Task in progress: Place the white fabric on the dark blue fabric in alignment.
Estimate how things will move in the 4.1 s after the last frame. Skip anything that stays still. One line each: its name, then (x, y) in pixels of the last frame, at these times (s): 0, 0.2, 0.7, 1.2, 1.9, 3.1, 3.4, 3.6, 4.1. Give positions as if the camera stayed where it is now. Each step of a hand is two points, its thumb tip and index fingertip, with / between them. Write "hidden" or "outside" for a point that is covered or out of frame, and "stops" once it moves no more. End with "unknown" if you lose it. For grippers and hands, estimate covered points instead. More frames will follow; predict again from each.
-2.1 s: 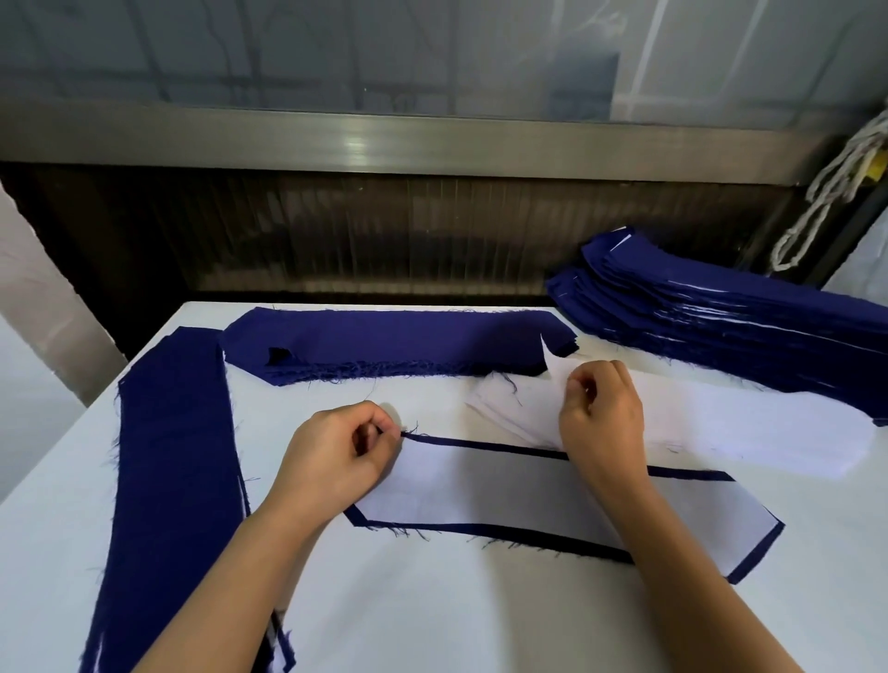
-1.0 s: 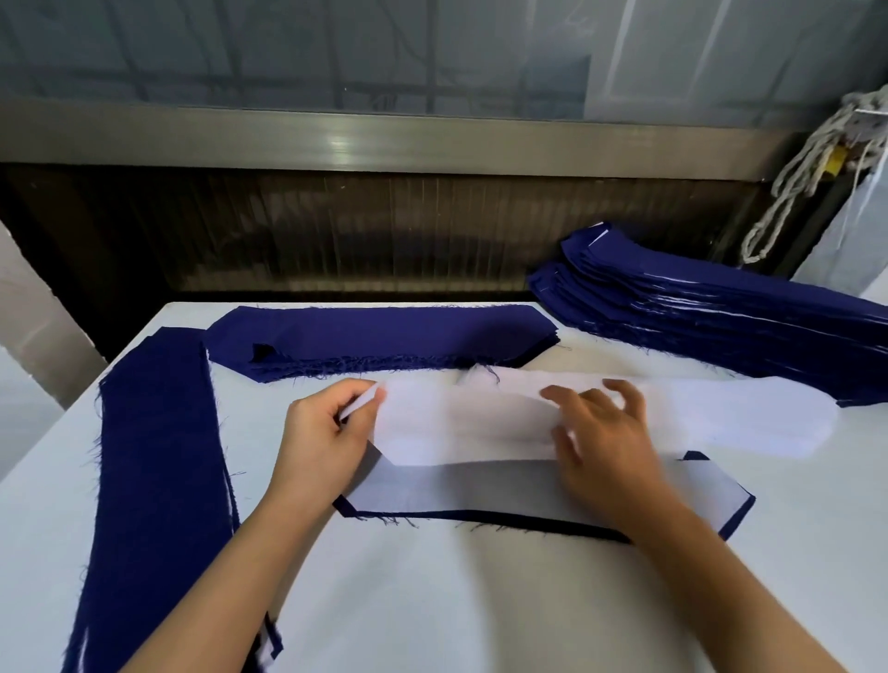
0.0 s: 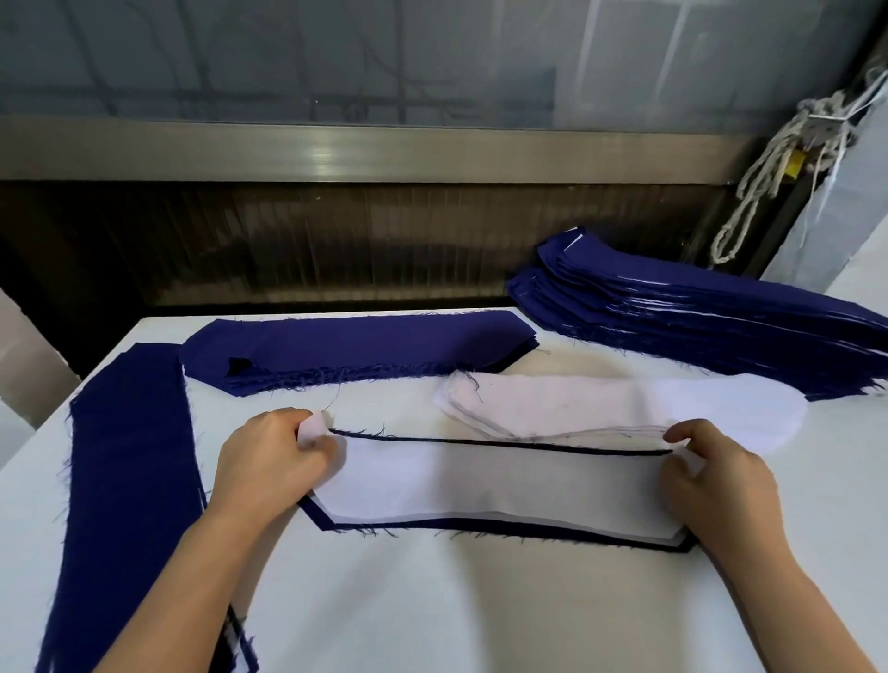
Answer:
dark blue fabric piece: (361, 346) (361, 346) (361, 346) (361, 346) (345, 340) (385, 396) (444, 392) (489, 424) (504, 484)
left hand: (315, 430)/(306, 452) (321, 437)/(301, 454) (315, 439)/(315, 412) (275, 403)/(251, 376) (273, 372)/(287, 372) (295, 383)/(324, 362) (282, 371)/(289, 350) (286, 388)/(289, 367) (298, 433)/(322, 431)
right hand: (687, 468)/(670, 445) (686, 472)/(669, 446) (698, 479)/(685, 444) (699, 482)/(682, 449) (697, 479)/(677, 450) (478, 404)/(468, 404) (631, 395)/(625, 390) (684, 416)/(697, 391) (698, 465)/(689, 438)

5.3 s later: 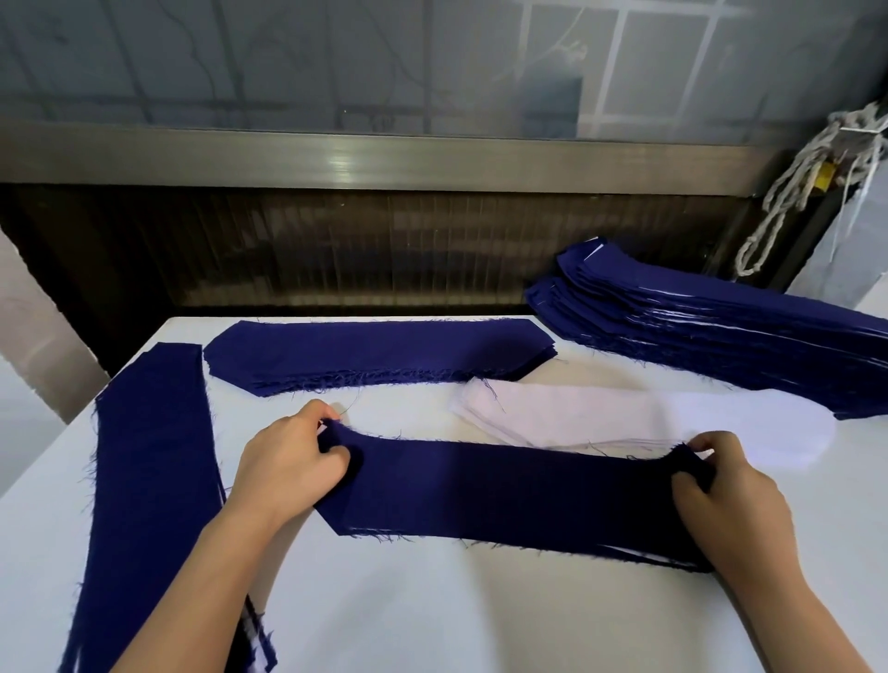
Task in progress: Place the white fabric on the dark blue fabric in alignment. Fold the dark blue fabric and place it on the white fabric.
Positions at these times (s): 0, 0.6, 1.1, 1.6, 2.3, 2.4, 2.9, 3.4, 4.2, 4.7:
dark blue fabric piece: (513, 495) (312, 512) (159, 524) (164, 542) (151, 492) stops
dark blue fabric piece: (380, 351) (380, 351) (380, 351) (380, 351) (393, 349) (394, 350) (398, 349) (467, 387) (454, 405) (485, 469)
left hand: (333, 448)/(340, 421) (126, 354)/(158, 345) (157, 357)/(168, 345) (207, 354)/(203, 347) (279, 363)/(278, 369) (293, 370)/(293, 376) (284, 353)/(271, 323) (443, 443)/(451, 449) (319, 369)/(337, 351) (295, 406)/(293, 395)
right hand: (690, 480)/(696, 455) (437, 601)/(415, 554) (291, 628)/(257, 618) (215, 631)/(225, 621) (529, 469)/(521, 466) (532, 467)/(522, 463) (533, 465)/(523, 462) (526, 460)/(525, 399) (591, 413)/(592, 391) (647, 422)/(651, 404)

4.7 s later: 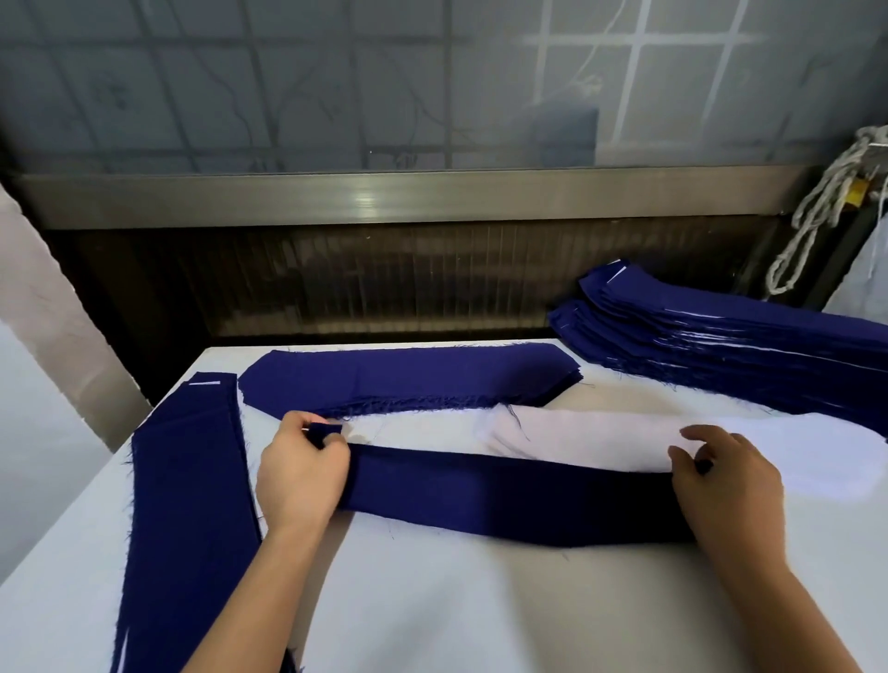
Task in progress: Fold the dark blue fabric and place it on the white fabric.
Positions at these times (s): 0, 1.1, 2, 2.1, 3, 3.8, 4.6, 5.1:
dark blue fabric piece: (513, 500) (518, 524) (514, 518) stops
white fabric piece: (666, 444) (666, 444) (666, 444) (666, 444) (669, 440) (650, 422) (664, 440) (670, 439)
left hand: (325, 434)/(323, 424) (367, 436)/(357, 463) (382, 441)/(374, 470) (382, 441)/(374, 469) (387, 440)/(374, 470) (412, 422)/(414, 454) (416, 440)/(423, 467) (415, 446)/(424, 468)
right hand: (681, 450)/(684, 431) (662, 467)/(653, 449) (592, 444)/(589, 451) (594, 441)/(590, 449) (574, 452)/(577, 457) (582, 427)/(575, 423) (563, 450)/(567, 444) (579, 449)/(575, 448)

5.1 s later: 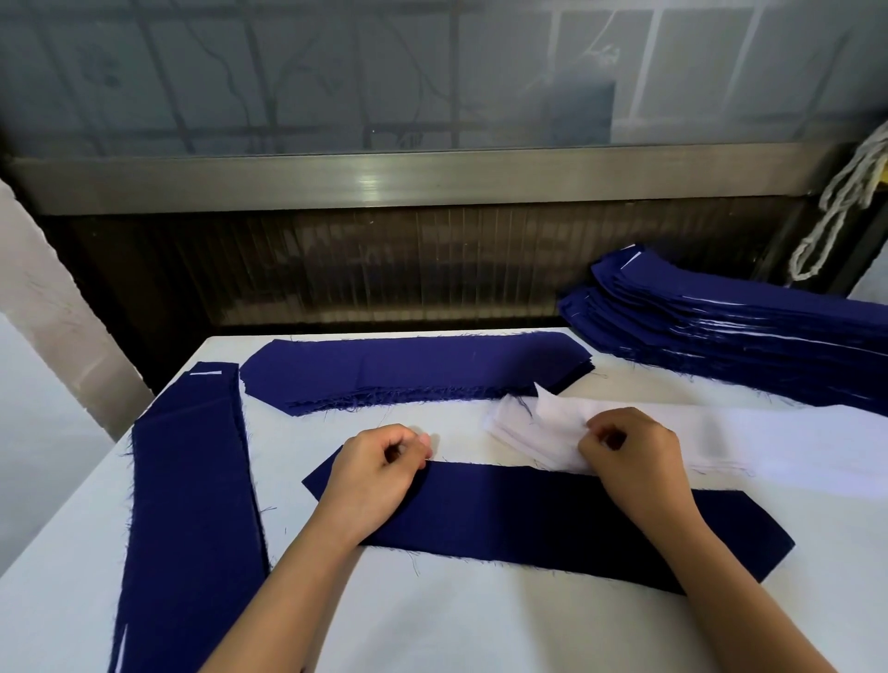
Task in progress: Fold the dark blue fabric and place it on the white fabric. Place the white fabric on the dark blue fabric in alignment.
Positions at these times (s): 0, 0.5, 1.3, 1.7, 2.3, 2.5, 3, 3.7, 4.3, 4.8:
white fabric piece: (701, 437) (695, 440) (558, 468) (539, 502) (536, 506) (533, 520) stops
left hand: (421, 438)/(430, 462) (434, 421)/(442, 454) (416, 430)/(413, 444) (357, 431)/(339, 452) (344, 436)/(338, 459) (340, 449)/(335, 464) (343, 439)/(345, 461) (344, 440)/(346, 454) (337, 457)/(336, 445) (379, 446)/(378, 449)
right hand: (591, 442)/(587, 441) (574, 429)/(571, 439) (573, 489)/(543, 428) (697, 525)/(654, 457) (717, 499)/(718, 456) (731, 518)/(712, 471) (747, 509)/(740, 485) (766, 517)/(742, 479) (766, 530)/(743, 480) (612, 426)/(609, 409)

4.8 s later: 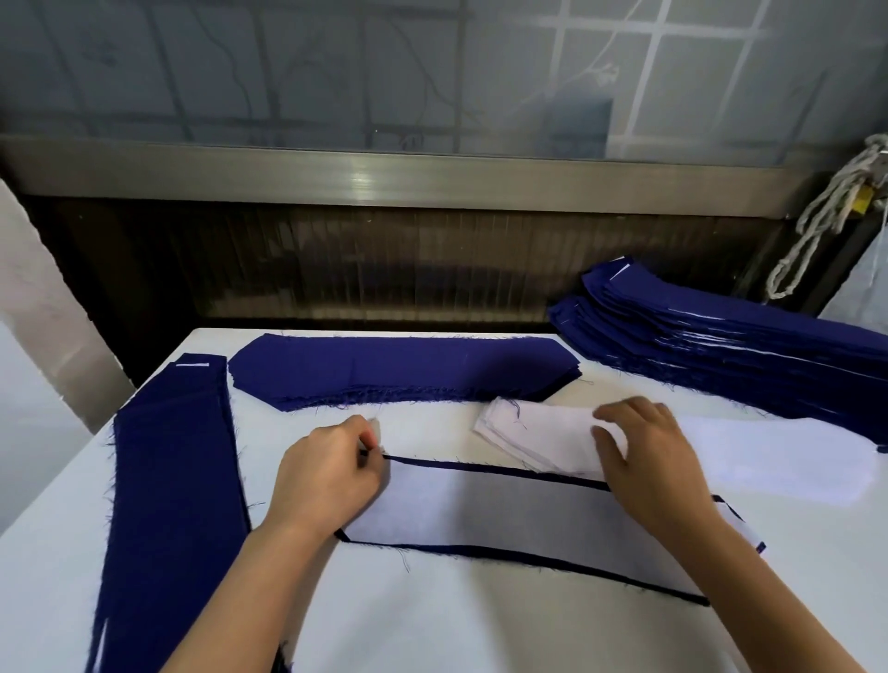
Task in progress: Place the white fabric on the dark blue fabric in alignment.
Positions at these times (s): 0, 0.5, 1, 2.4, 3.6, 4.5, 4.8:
white fabric piece: (527, 516) (527, 516) (527, 516) (527, 516) (405, 531) (534, 504) (627, 545)
white fabric piece: (701, 450) (701, 450) (690, 441) (546, 454) (490, 504) (443, 516) (459, 500)
left hand: (371, 444)/(370, 446) (370, 445)/(369, 453) (370, 442)/(373, 451) (377, 411)/(357, 445) (286, 400)/(298, 406) (249, 394)/(253, 402) (255, 396)/(258, 403)
right hand: (599, 431)/(596, 414) (555, 425)/(551, 425) (575, 420)/(564, 423) (582, 454)/(565, 430) (620, 567)/(601, 489) (623, 564)/(617, 563) (711, 503)/(698, 502)

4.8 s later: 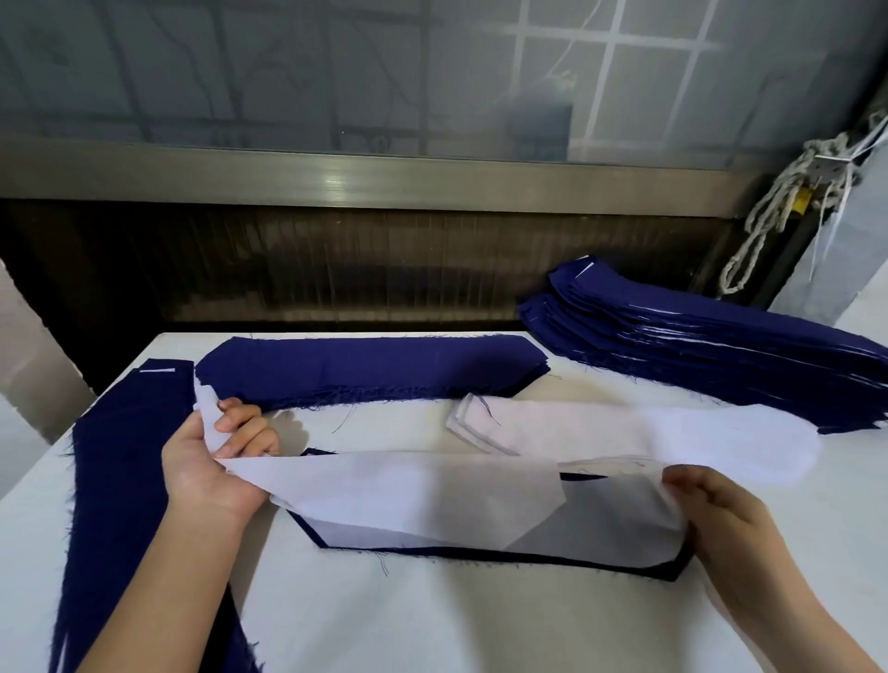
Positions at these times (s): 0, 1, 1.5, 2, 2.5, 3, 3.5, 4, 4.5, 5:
white fabric piece: (423, 493) (368, 475) (327, 470) (425, 450) (499, 502) stops
left hand: (222, 400)/(224, 406) (351, 398)/(351, 395) (315, 380)/(309, 396) (290, 384)/(291, 383) (332, 436)/(318, 458) (320, 439)/(303, 459) (300, 440)/(301, 438) (311, 448)/(305, 434) (286, 352)/(261, 352) (301, 379)/(300, 383)
right hand: (667, 487)/(655, 486) (324, 499)/(338, 413) (312, 500)/(315, 459) (500, 482)/(487, 444) (695, 506)/(671, 477) (685, 499)/(678, 475) (693, 513)/(681, 487) (702, 517)/(684, 483) (695, 517)/(683, 501) (692, 516)/(680, 500)

